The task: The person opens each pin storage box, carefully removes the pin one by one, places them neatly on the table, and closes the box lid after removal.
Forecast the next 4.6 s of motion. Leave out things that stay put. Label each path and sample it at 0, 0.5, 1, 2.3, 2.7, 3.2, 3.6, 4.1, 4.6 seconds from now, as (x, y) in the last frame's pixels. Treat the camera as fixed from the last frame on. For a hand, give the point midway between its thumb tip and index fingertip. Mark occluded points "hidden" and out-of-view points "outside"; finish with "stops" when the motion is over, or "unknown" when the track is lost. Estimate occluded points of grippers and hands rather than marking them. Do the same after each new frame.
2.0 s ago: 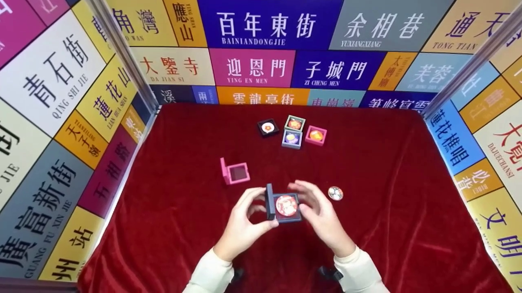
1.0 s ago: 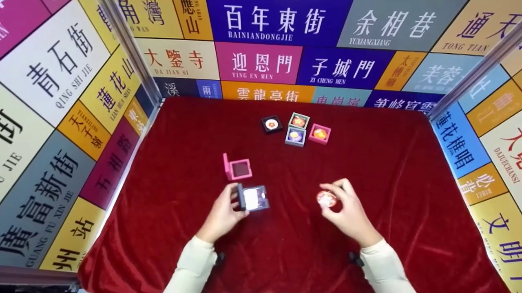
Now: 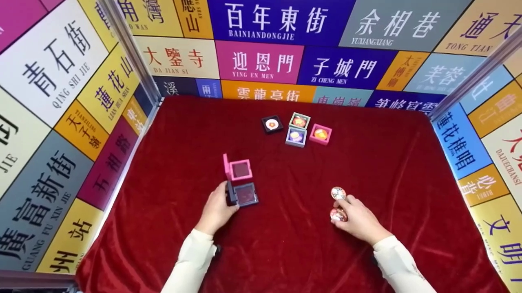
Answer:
light grey pin box: (296, 136) (296, 136) (296, 136) (296, 138) (298, 143) (302, 160) (280, 178) (265, 198) (267, 202)
purple and yellow round pin: (296, 135) (296, 135) (296, 135) (296, 136) (298, 141) (302, 158) (279, 177) (265, 198) (267, 202)
left hand: (238, 190) (233, 197) (237, 229) (236, 228) (235, 227) (234, 213) (255, 198) (269, 194) (269, 198)
right hand: (338, 211) (337, 207) (323, 175) (306, 142) (310, 145) (315, 166) (298, 184) (285, 204) (283, 187)

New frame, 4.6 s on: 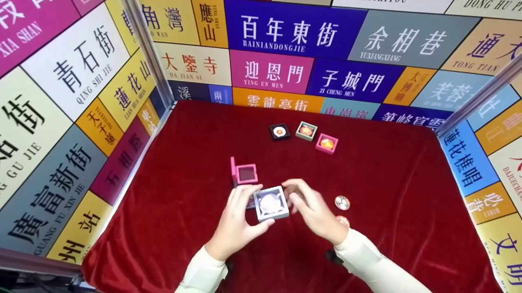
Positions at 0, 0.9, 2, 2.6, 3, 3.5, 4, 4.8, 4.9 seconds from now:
light grey pin box: (271, 203) (273, 212) (275, 218) (279, 223) stops
purple and yellow round pin: (271, 203) (270, 211) (274, 218) (278, 223) stops
left hand: (273, 200) (287, 207) (293, 214) (298, 218) (299, 220) stops
right hand: (287, 191) (278, 195) (281, 198) (286, 203) (286, 205) (285, 212) (287, 216) (288, 214) (287, 211)

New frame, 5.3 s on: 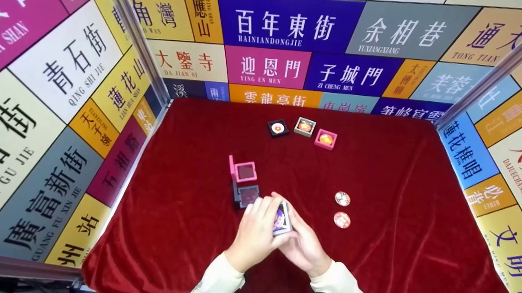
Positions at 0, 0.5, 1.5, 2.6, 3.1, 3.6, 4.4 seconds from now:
light grey pin box: (281, 219) (285, 216) (284, 211) (276, 212) (260, 219) (252, 221) (253, 222)
purple and yellow round pin: (279, 219) (283, 216) (279, 211) (279, 210) (311, 193) (352, 186) (359, 194)
left hand: (296, 213) (301, 208) (296, 201) (267, 204) (255, 212) (248, 217) (245, 217)
right hand: (286, 199) (290, 199) (296, 194) (282, 205) (312, 189) (354, 182) (360, 188)

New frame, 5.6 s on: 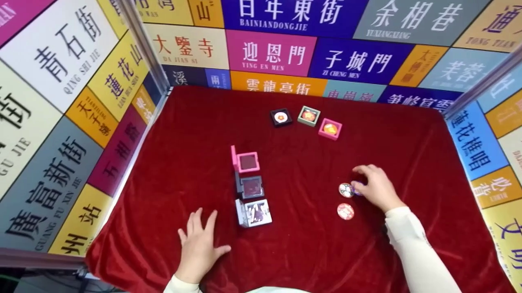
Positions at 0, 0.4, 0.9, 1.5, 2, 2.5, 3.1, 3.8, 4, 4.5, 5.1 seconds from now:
pink pin box: (329, 129) (329, 129) (328, 129) (328, 130) (329, 138) (321, 169) (302, 200) (292, 212) (298, 211) (297, 213) (295, 217)
orange round pin: (329, 128) (329, 128) (329, 129) (329, 131) (330, 137) (321, 169) (302, 200) (292, 211) (298, 210) (296, 212) (294, 216)
left hand: (228, 225) (228, 231) (227, 230) (227, 229) (226, 229) (226, 231) (267, 204) (294, 206) (303, 204) (310, 205) (311, 209)
right hand: (357, 173) (346, 146) (333, 125) (333, 127) (332, 134) (322, 166) (305, 196) (305, 190) (308, 190) (306, 189) (301, 190)

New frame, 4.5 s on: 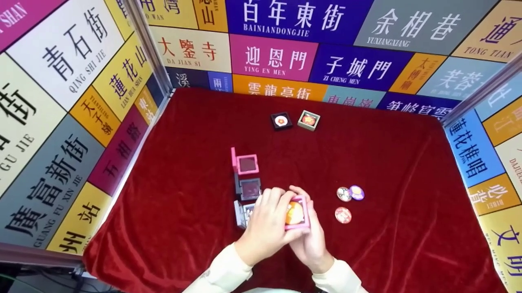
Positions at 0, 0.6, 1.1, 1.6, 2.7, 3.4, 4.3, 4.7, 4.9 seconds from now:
pink pin box: (295, 214) (293, 217) (292, 219) (293, 218) (289, 218) (287, 223) (287, 214) stops
orange round pin: (294, 213) (292, 217) (292, 219) (293, 219) (290, 218) (287, 223) (292, 216) stops
left hand: (309, 207) (309, 211) (309, 213) (310, 213) (307, 214) (304, 220) (292, 203) (284, 202) (283, 203)
right hand: (305, 191) (300, 192) (301, 195) (303, 195) (296, 201) (295, 208) (299, 201) (305, 196) (299, 202)

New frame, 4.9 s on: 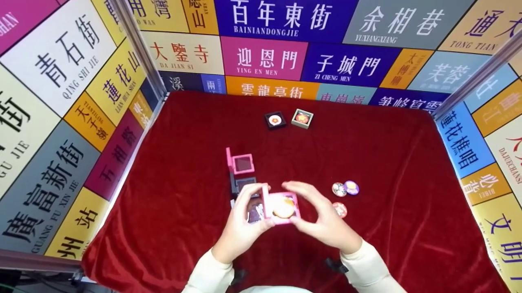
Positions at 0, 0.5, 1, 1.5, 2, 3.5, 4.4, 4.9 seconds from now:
pink pin box: (281, 207) (283, 214) (277, 213) (276, 213) (272, 212) (277, 212) (278, 211) (286, 176)
orange round pin: (283, 208) (292, 204) (355, 199) (355, 204) (355, 205) (355, 205) (355, 205) hidden
left hand: (277, 199) (281, 204) (275, 203) (273, 203) (269, 202) (274, 203) (269, 208) (222, 237)
right hand: (293, 197) (294, 199) (355, 193) (357, 194) (353, 186) (313, 195) (276, 210) (283, 178)

